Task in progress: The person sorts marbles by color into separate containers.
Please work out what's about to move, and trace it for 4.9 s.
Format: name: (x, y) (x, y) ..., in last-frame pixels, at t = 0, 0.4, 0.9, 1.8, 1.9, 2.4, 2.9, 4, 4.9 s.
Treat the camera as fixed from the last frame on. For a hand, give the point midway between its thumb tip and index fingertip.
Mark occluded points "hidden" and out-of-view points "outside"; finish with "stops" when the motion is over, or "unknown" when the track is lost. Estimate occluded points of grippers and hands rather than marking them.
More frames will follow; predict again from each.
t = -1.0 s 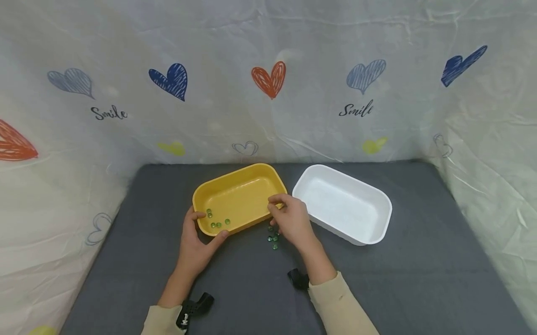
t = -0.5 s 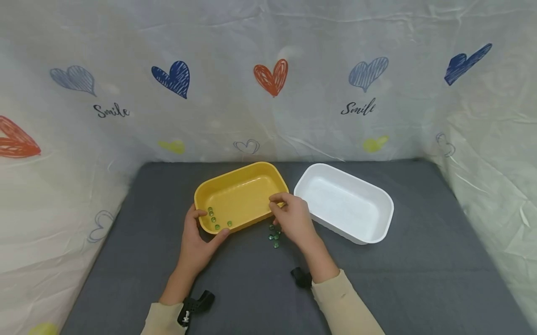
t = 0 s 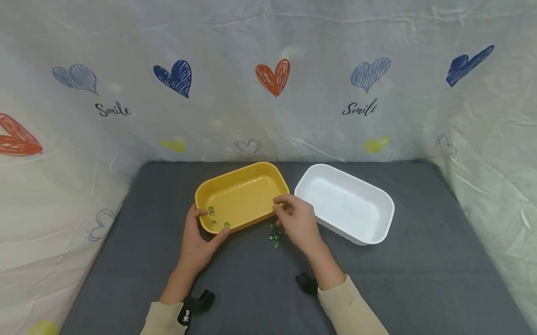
green glass marble: (279, 233) (279, 233) (279, 233) (278, 233) (278, 233) (278, 232) (278, 227) (278, 215) (269, 204)
right hand: (272, 205) (278, 213) (276, 226) (276, 231) (276, 231) (276, 231) (276, 229) (277, 218) (269, 204)

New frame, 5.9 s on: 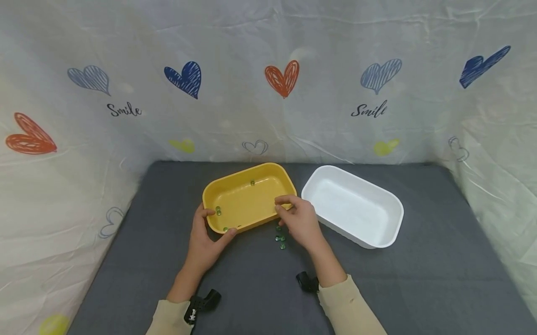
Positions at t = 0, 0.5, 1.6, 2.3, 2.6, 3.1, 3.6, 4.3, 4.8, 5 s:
right hand: (274, 205) (273, 206) (273, 205) (276, 214) (279, 223) (279, 232) stops

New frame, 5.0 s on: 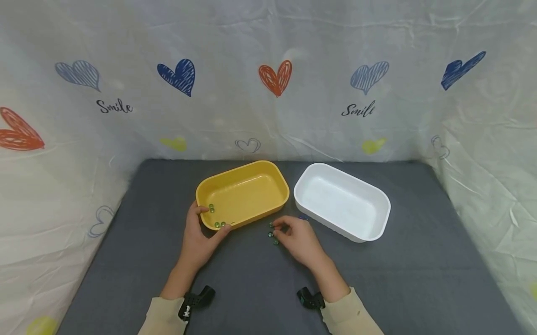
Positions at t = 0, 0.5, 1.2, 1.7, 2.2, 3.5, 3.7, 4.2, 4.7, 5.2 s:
green glass marble: (274, 229) (274, 227) (276, 221) (275, 208) (265, 203) hidden hidden hidden hidden hidden
right hand: (271, 230) (271, 228) (273, 223) (272, 210) (262, 204) (261, 206) (260, 206) (261, 206) (263, 207) (267, 215)

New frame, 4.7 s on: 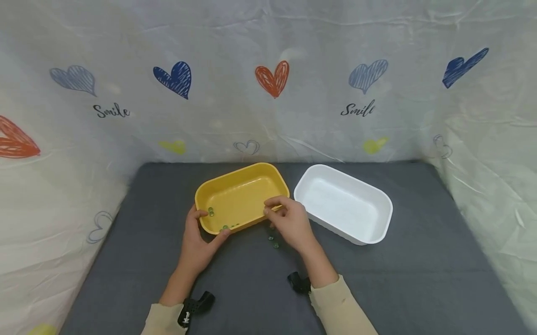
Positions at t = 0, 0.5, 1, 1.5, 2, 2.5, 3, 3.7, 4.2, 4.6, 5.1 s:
right hand: (263, 209) (266, 218) (271, 229) (269, 235) (269, 237) (268, 239) (268, 241) (269, 241) (269, 245) (269, 244) (270, 238)

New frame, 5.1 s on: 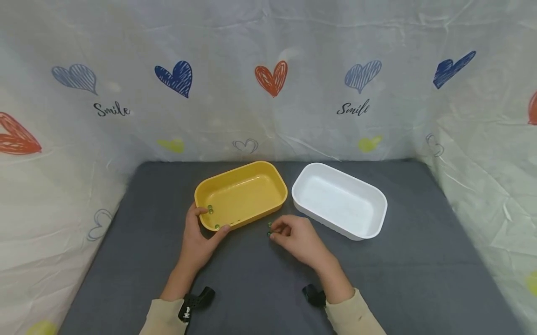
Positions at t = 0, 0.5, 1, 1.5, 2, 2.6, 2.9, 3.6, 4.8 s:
green glass marble: (272, 232) (271, 213) (264, 204) (261, 205) (231, 194) hidden hidden hidden hidden
right hand: (269, 234) (268, 216) (261, 206) (258, 205) (258, 206) (259, 208) (260, 208) (266, 220) (264, 228)

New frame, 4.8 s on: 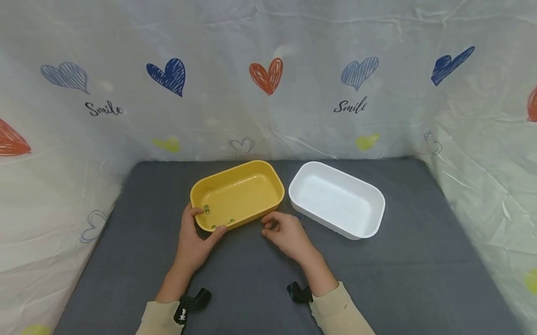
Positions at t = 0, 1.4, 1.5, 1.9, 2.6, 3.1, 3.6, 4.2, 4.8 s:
green glass marble: (264, 230) (263, 233) (263, 233) (263, 229) (262, 207) (260, 203) (231, 188) hidden hidden
right hand: (260, 228) (258, 235) (259, 235) (259, 231) (258, 209) stops

